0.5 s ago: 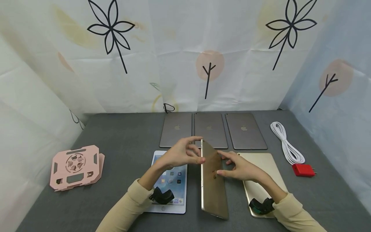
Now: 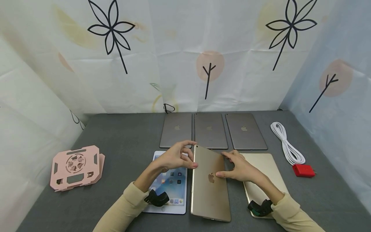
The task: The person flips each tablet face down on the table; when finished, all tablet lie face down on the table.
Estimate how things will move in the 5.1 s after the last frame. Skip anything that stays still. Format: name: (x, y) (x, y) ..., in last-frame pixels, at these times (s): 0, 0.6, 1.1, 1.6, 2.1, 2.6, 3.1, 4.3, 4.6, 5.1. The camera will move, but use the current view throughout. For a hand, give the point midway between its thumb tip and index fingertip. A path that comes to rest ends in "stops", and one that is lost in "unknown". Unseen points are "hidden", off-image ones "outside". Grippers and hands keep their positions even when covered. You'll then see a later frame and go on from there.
gold tablet with white front and lit screen: (168, 181) (168, 181) (168, 181) (168, 181) (168, 181) (168, 181) (168, 181) (167, 179) (168, 178) (176, 176)
left hand: (196, 155) (195, 160) (197, 161) (197, 162) (198, 163) (186, 161) (161, 161) (157, 163) (158, 163) (167, 163)
right hand: (219, 164) (221, 161) (223, 163) (222, 164) (221, 164) (201, 159) (184, 161) (185, 158) (185, 154) (189, 148)

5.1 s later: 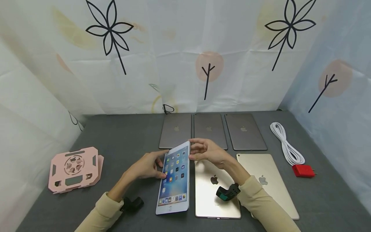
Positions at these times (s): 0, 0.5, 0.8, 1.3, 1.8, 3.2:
gold tablet with white front and lit screen: (175, 177) (183, 175) (187, 175) (187, 175) (177, 176) (170, 180)
left hand: (166, 164) (177, 164) (183, 164) (185, 156) (176, 144) (158, 158)
right hand: (188, 149) (191, 146) (191, 144) (187, 144) (181, 155) (181, 161)

